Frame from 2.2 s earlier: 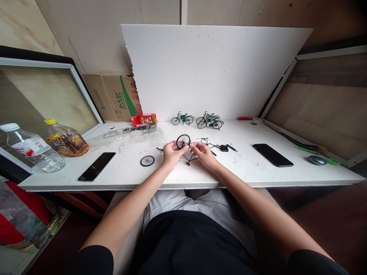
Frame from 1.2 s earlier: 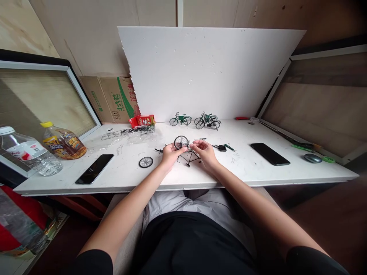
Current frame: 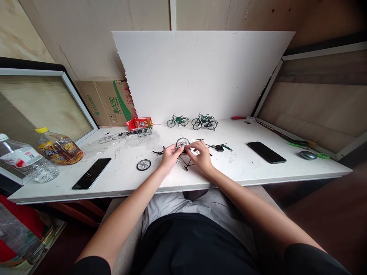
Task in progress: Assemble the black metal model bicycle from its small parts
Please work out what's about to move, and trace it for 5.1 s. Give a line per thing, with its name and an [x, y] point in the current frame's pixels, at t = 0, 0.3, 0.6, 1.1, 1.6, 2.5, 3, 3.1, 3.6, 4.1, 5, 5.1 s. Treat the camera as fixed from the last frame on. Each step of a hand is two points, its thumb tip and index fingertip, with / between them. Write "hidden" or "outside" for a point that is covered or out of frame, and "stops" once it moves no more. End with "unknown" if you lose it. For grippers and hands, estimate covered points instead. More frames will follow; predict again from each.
black model bicycle frame with spoked wheel: [184, 151] [183, 151] [175, 146] [165, 144] [168, 145] [177, 147] [180, 147] [181, 147] [187, 149] stops
left hand: [186, 147]/[185, 146] [184, 144]/[184, 146] [173, 138]/[172, 140] [163, 135]/[161, 136] [167, 137]/[165, 138] [175, 139]/[174, 139] [179, 138]/[177, 140] [181, 139]/[179, 140] [189, 142]/[189, 141] [190, 142]/[190, 142] stops
right hand: [187, 148]/[185, 149] [187, 147]/[186, 148] [199, 134]/[199, 137] [195, 151]/[190, 149] [193, 152]/[188, 150] [191, 154]/[191, 154] [192, 143]/[193, 144] [194, 138]/[194, 140] [191, 141]/[191, 141] [193, 141]/[193, 142] [192, 146]/[189, 142] [193, 146]/[190, 142]

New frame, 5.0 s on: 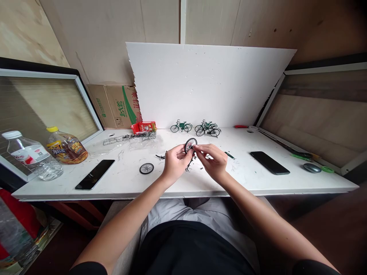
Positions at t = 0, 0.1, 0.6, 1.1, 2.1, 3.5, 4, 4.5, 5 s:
left hand: [196, 151]/[194, 148] [196, 151]/[195, 149] [194, 154]/[195, 153] [194, 155]/[197, 151] [199, 159]/[201, 156] [192, 155]/[195, 149] [191, 154]/[194, 148] [190, 154]/[193, 146] [193, 155]/[194, 146]
right hand: [197, 152]/[194, 148] [197, 152]/[194, 148] [197, 151]/[195, 148] [198, 150]/[199, 152] [202, 148]/[206, 160] [198, 147]/[200, 162] [197, 151]/[199, 158] [195, 151]/[194, 154] [197, 146]/[198, 159]

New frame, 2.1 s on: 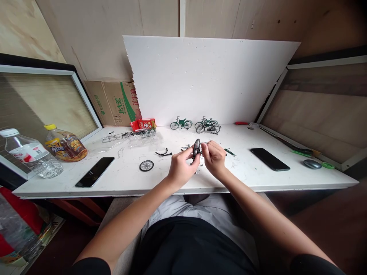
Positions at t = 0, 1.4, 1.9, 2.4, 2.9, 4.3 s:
black model bicycle frame with spoked wheel: [196, 153] [191, 151] stops
left hand: [199, 155]/[201, 152] [192, 152]/[195, 146] [191, 151]/[195, 144] [190, 150]/[193, 143] [193, 152]/[194, 143] [192, 144]/[189, 142]
right hand: [203, 145]/[207, 157] [199, 144]/[200, 158] [197, 147]/[199, 155] [195, 147]/[194, 151] [198, 143]/[199, 156] [212, 157]/[214, 158]

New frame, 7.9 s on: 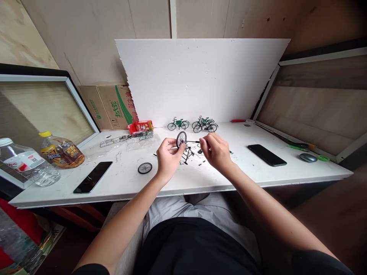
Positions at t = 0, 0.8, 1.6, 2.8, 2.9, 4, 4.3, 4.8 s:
right hand: [202, 140]/[205, 148] [204, 139]/[208, 150] [194, 145]/[197, 150] [196, 144]/[201, 151] [196, 144]/[203, 153] [196, 143]/[201, 152] [195, 145]/[197, 148] [194, 145]/[196, 147]

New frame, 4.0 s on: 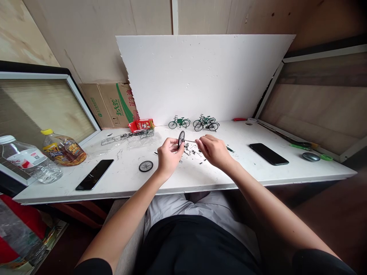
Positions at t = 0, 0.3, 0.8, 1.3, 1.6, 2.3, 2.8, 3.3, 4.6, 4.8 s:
black model bicycle frame with spoked wheel: [183, 146] [182, 145] [182, 145] [184, 145] [185, 146] [185, 146] [185, 146] [185, 147] [191, 146] [190, 147]
small thin black screwdriver: [195, 142] [194, 141] [194, 141] [195, 143] [195, 143] [195, 144] [194, 145] [195, 145] [212, 138] [212, 138]
left hand: [185, 144]/[179, 143] [185, 143]/[178, 143] [184, 143]/[178, 143] [184, 144]/[179, 143] [184, 143]/[179, 142] [184, 143]/[178, 145] [184, 143]/[178, 145] [184, 144]/[179, 145] [189, 149]/[191, 143] [187, 148]/[191, 144]
right hand: [197, 142]/[203, 150] [196, 143]/[198, 147] [196, 144]/[197, 145] [196, 145]/[197, 147] [198, 143]/[199, 149] [197, 147]/[195, 150] [196, 146]/[196, 151] [195, 148]/[196, 148] [197, 137]/[208, 141] [195, 139]/[207, 142]

